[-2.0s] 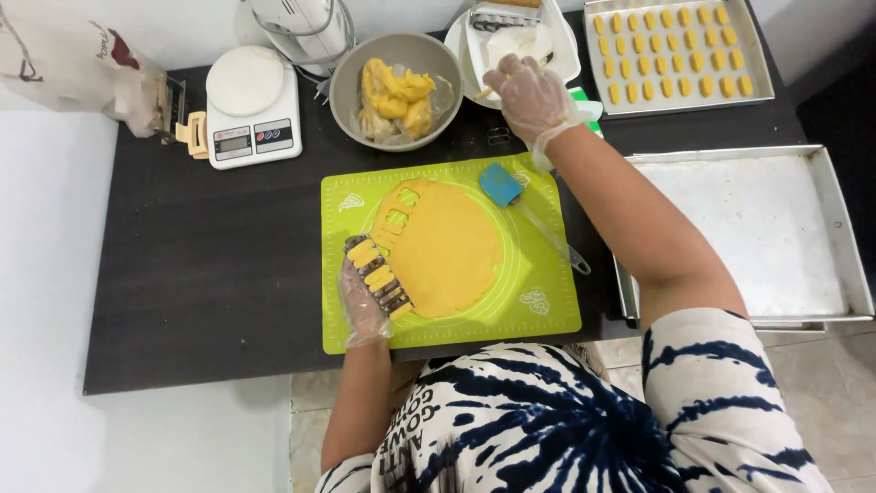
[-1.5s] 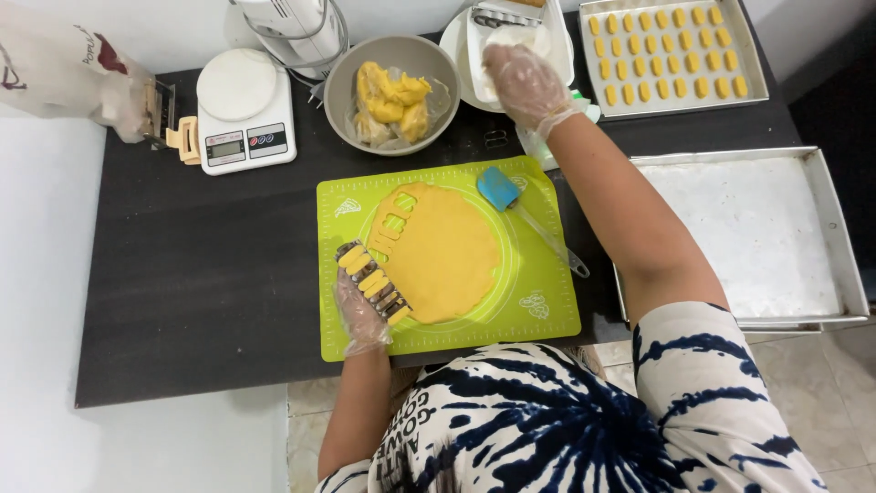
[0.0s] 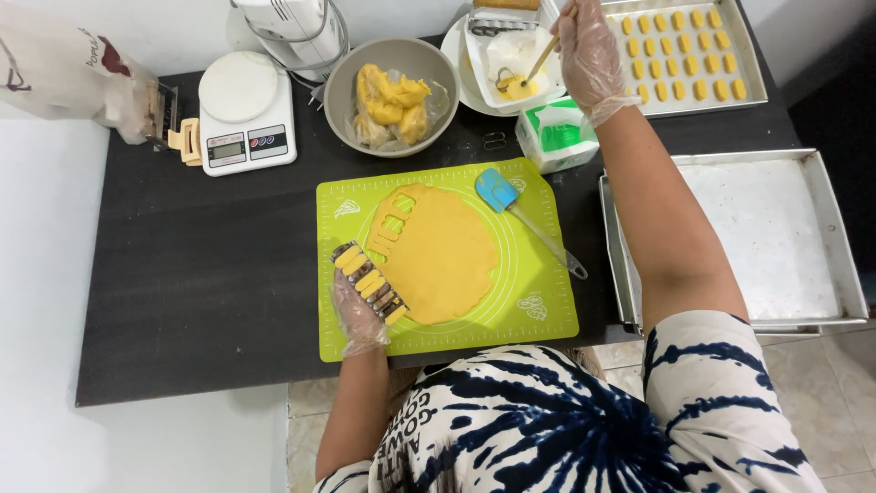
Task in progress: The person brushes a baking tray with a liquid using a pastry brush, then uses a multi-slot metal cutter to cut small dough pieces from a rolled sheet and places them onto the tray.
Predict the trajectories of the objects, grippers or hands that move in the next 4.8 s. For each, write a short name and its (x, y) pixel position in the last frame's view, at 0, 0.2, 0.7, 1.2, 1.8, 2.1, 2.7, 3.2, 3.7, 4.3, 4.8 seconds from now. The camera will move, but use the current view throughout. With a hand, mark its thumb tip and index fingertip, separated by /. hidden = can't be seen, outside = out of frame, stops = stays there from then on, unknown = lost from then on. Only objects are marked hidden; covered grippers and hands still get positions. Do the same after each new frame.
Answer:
multi-slot metal dough cutter: (370, 282) (369, 282) (370, 281) (374, 281) (385, 279) (406, 271) (443, 228) (432, 218) (420, 237) stops
wooden-handled pastry brush: (546, 52) (558, 56) (579, 47) (775, 154) (714, 182) (720, 181) (726, 183) (738, 183) (715, 185) (726, 191) (681, 208)
empty metal baking tray: (739, 237) (739, 237) (739, 237) (739, 237) (739, 237) (739, 237) (739, 237) (739, 237) (739, 237) (738, 245) (667, 236)
left hand: (338, 265)/(366, 261) (337, 266)/(361, 264) (339, 265)/(364, 256) (355, 270)/(374, 262) (355, 268)/(366, 251) (384, 249)/(400, 267) (445, 229)/(428, 202) (430, 214)/(427, 189) (597, 266)/(583, 238) (633, 273)/(629, 254) (555, 277)/(570, 241)
right hand: (567, 15)/(558, 15) (576, 17)/(569, 22) (604, 5)/(593, 2) (808, 150)/(813, 144) (734, 178)/(738, 178) (742, 177)/(746, 177) (750, 181)/(753, 179) (759, 182)/(762, 180) (725, 188)/(730, 183) (741, 193)/(743, 191) (694, 228)/(697, 227)

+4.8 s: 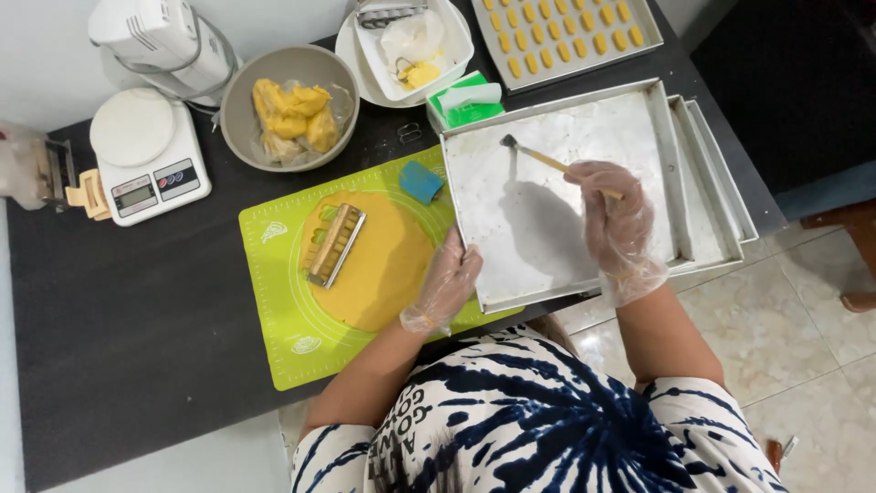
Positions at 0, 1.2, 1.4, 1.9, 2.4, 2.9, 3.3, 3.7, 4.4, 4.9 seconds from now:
wooden-handled pastry brush: (558, 166) (452, 29) (427, 40) (430, 42) (434, 44) (435, 47) (412, 83) (333, 225) (315, 265) (338, 202)
empty metal baking tray: (564, 194) (323, 226) (305, 215) (301, 210) (301, 211) (307, 212) (323, 213) (345, 209) (360, 218) (349, 211)
left hand: (475, 255)/(484, 217) (289, 301)/(276, 272) (278, 300)/(263, 270) (275, 299)/(255, 270) (274, 299)/(257, 270) (276, 296)/(262, 268) (292, 290)/(282, 262) (324, 299)/(304, 266) (335, 308)/(310, 274) (328, 306)/(307, 275)
right hand: (586, 181)/(587, 180) (468, 6)/(470, 8) (435, 14)/(434, 14) (439, 20)/(435, 21) (446, 14)/(444, 16) (450, 19)/(447, 18) (438, 62)/(445, 62) (350, 225)/(357, 222) (341, 264)/(320, 264) (371, 208)/(362, 211)

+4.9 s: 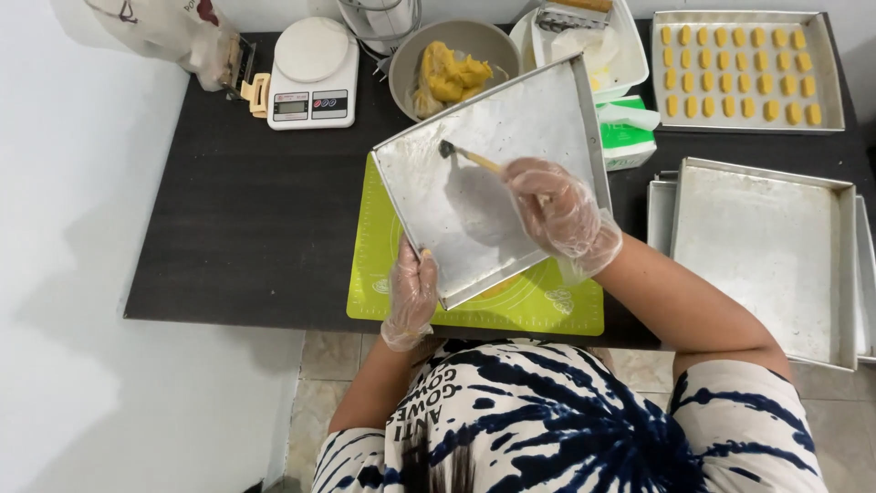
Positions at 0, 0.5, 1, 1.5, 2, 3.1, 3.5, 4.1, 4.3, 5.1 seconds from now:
wooden-handled pastry brush: (489, 166) (489, 184) (484, 145) (612, 33) (602, 58) (532, 122) (542, 113) (544, 117) (537, 146) (541, 108)
empty metal baking tray: (493, 178) (492, 172) (491, 166) (422, 169) (421, 167) (453, 166) (460, 168) (456, 164) (456, 166) (449, 168)
left hand: (427, 258)/(416, 225) (430, 257)/(416, 219) (425, 258)/(410, 217) (369, 257)/(360, 231) (370, 254)/(361, 228) (402, 261)/(386, 223) (408, 264)/(392, 230) (401, 260)/(388, 224) (400, 260)/(388, 225) (395, 262)/(379, 231)
right hand: (514, 183)/(509, 181) (548, 138)/(542, 141) (506, 163)/(507, 156) outside/(634, 8) (623, 27)/(622, 34) (543, 147)/(559, 149) (561, 123)/(571, 128) (569, 128)/(576, 138) (551, 144)/(562, 152) (564, 114)/(573, 125)

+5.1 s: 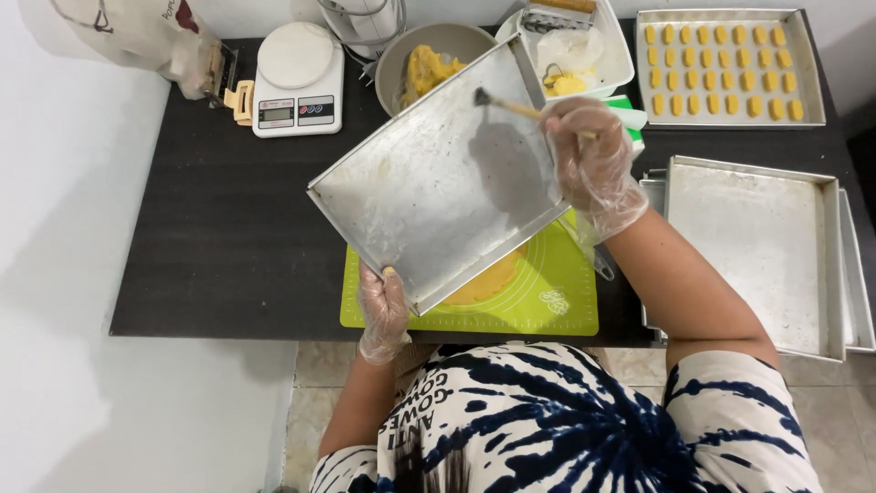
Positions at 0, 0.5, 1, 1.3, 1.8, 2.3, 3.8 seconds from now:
wooden-handled pastry brush: (532, 112) (598, 55) (593, 71) (596, 65) (444, 213) (477, 194) (537, 153)
empty metal baking tray: (441, 174) (388, 167) (393, 167) (403, 167) (434, 159) (444, 158) (438, 167)
left hand: (390, 271)/(372, 240) (350, 267)/(334, 243) (354, 266)/(339, 240) (362, 265)/(349, 241) (386, 255)/(376, 220) (396, 260)/(374, 224) (390, 272)/(381, 237)
right hand: (556, 118)/(566, 129) (619, 31)/(621, 36) (608, 39)/(618, 47) (606, 42)/(611, 52) (491, 237)/(484, 242) (502, 226)/(504, 219) (549, 152)/(562, 153)

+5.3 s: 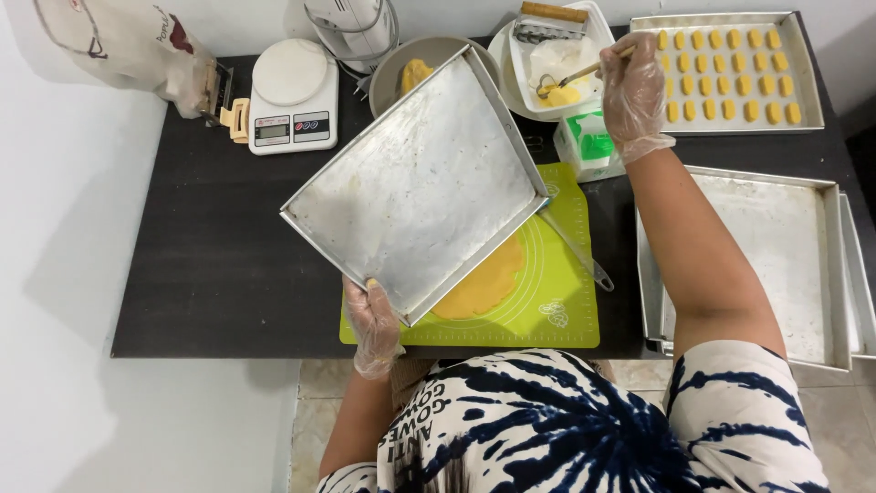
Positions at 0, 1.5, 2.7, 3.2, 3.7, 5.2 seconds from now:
wooden-handled pastry brush: (591, 68) (525, 175) (488, 183) (510, 144) (516, 200) (589, 74)
empty metal baking tray: (416, 185) (413, 179) (423, 184) (425, 189) (415, 187) (390, 188)
left hand: (371, 282)/(357, 254) (372, 284)/(357, 247) (381, 289)/(374, 256) (381, 292)/(371, 259) (372, 291)/(366, 258) (353, 289)/(337, 262)
right hand: (610, 50)/(614, 51) (537, 182)/(550, 181) (512, 195)/(515, 200) (529, 153)/(528, 154) (529, 205)/(529, 212) (607, 55)/(614, 60)

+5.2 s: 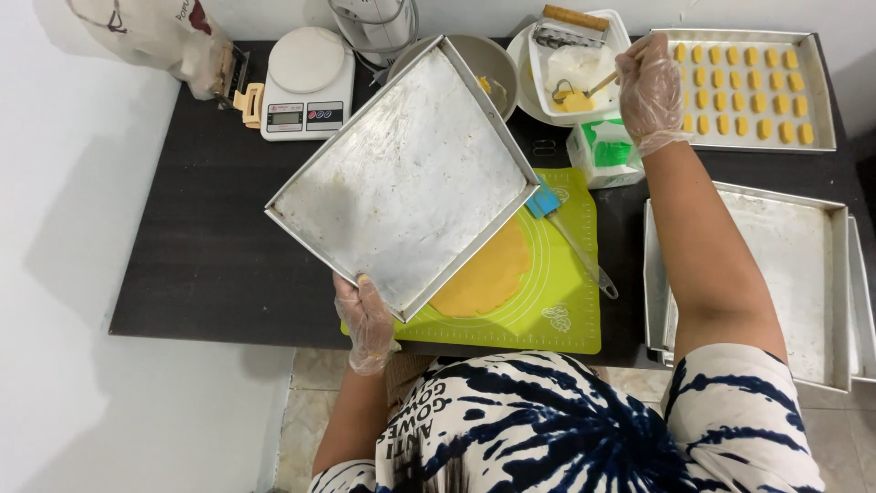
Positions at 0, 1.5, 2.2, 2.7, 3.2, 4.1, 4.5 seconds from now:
wooden-handled pastry brush: (609, 79) (461, 276) (472, 267) (504, 221) (504, 258) (545, 193) (617, 90)
empty metal baking tray: (404, 179) (464, 167) (460, 172) (454, 174) (451, 175) (446, 175) (418, 181)
left hand: (361, 279)/(346, 251) (409, 272)/(393, 234) (400, 275)/(390, 237) (399, 271)/(389, 232) (393, 274)/(387, 237) (395, 271)/(384, 236) (371, 277)/(357, 247)
right hand: (628, 62)/(636, 66) (500, 279)/(494, 292) (511, 273)/(501, 287) (533, 234)/(530, 242) (528, 261)/(523, 273) (563, 204)/(561, 204) (654, 77)/(646, 76)

